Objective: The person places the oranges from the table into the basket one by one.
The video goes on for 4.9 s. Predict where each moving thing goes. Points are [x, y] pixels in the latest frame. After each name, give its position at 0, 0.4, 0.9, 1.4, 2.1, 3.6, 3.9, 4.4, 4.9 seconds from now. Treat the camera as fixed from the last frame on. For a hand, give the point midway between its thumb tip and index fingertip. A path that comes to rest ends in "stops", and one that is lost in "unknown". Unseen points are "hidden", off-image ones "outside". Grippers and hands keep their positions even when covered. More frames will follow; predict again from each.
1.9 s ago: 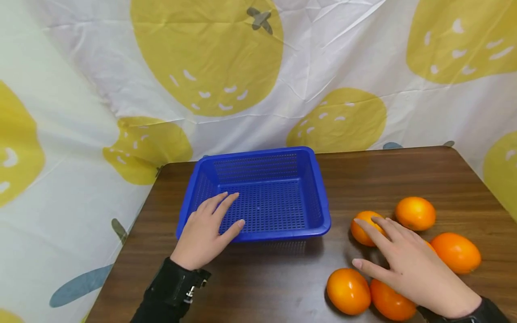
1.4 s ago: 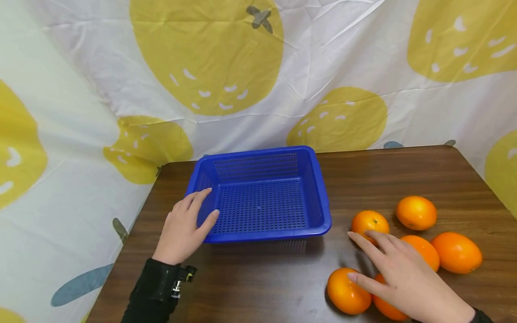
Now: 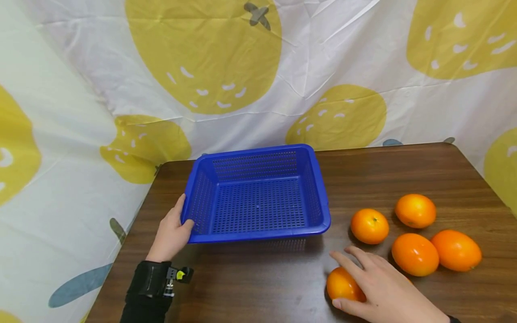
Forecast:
orange: [347, 289] [347, 289] [347, 289] [347, 289] [346, 288] [335, 242] [328, 230] [320, 221] [313, 210]
right hand: [324, 265] [322, 271] [321, 273] [323, 276] [326, 276] [316, 232] [309, 223] [302, 217] [296, 208]

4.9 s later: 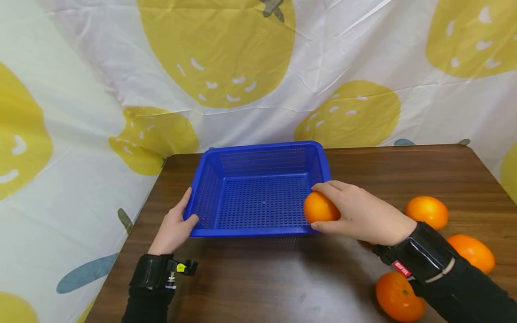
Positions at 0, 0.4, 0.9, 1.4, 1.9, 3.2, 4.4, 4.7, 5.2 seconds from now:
orange: [322, 209] [318, 204] [307, 201] [301, 207] [299, 210] [299, 213] stops
right hand: [304, 206] [301, 200] [293, 199] [286, 203] [282, 208] [284, 211] [281, 206] [284, 203] [292, 203]

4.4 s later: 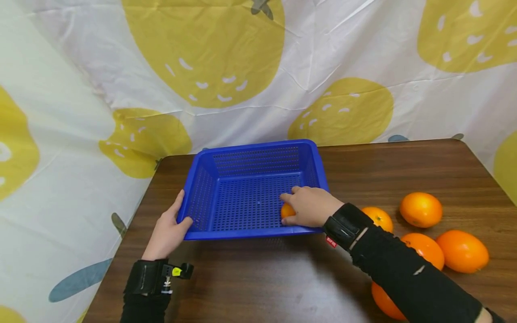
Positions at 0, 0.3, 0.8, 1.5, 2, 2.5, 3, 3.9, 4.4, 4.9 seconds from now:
right hand: [275, 206] [278, 203] [286, 203] [301, 196] [309, 194] [322, 192] [336, 192] [349, 196] [352, 205] [353, 207]

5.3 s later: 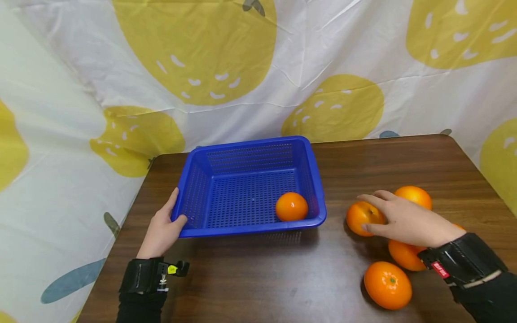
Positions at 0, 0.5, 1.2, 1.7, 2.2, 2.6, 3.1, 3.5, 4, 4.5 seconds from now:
orange: [365, 218] [365, 218] [363, 218] [364, 218] [364, 218] [364, 218] [365, 215] [363, 209] [360, 196] [350, 187]
right hand: [349, 208] [344, 215] [343, 215] [343, 213] [342, 213] [341, 215] [341, 213] [338, 207] [336, 196] [327, 187]

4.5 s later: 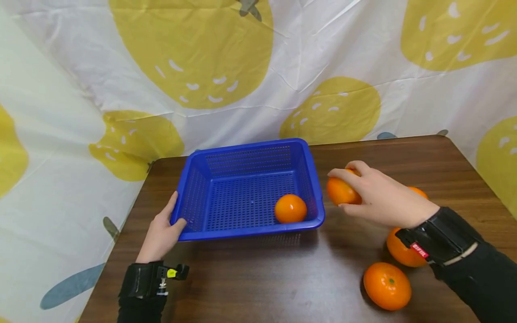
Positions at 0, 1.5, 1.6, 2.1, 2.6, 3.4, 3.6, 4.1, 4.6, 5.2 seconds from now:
orange: [346, 188] [303, 186] [300, 186] [290, 190] [282, 193] [269, 199] [264, 201] [259, 206] [254, 210] [253, 213]
right hand: [325, 189] [287, 189] [284, 189] [275, 190] [268, 193] [256, 200] [252, 203] [248, 208] [243, 210] [241, 211]

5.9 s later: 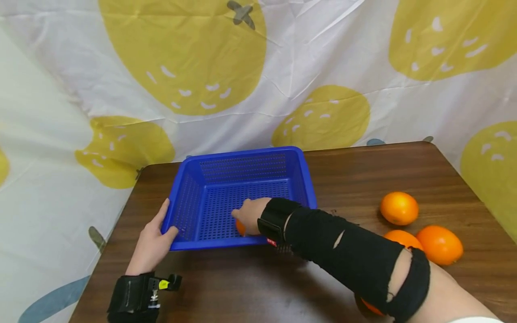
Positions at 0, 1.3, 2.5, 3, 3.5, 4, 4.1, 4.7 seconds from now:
right hand: [236, 220] [233, 220] [249, 213] [265, 210] [282, 210] [294, 208] [296, 208] [308, 209]

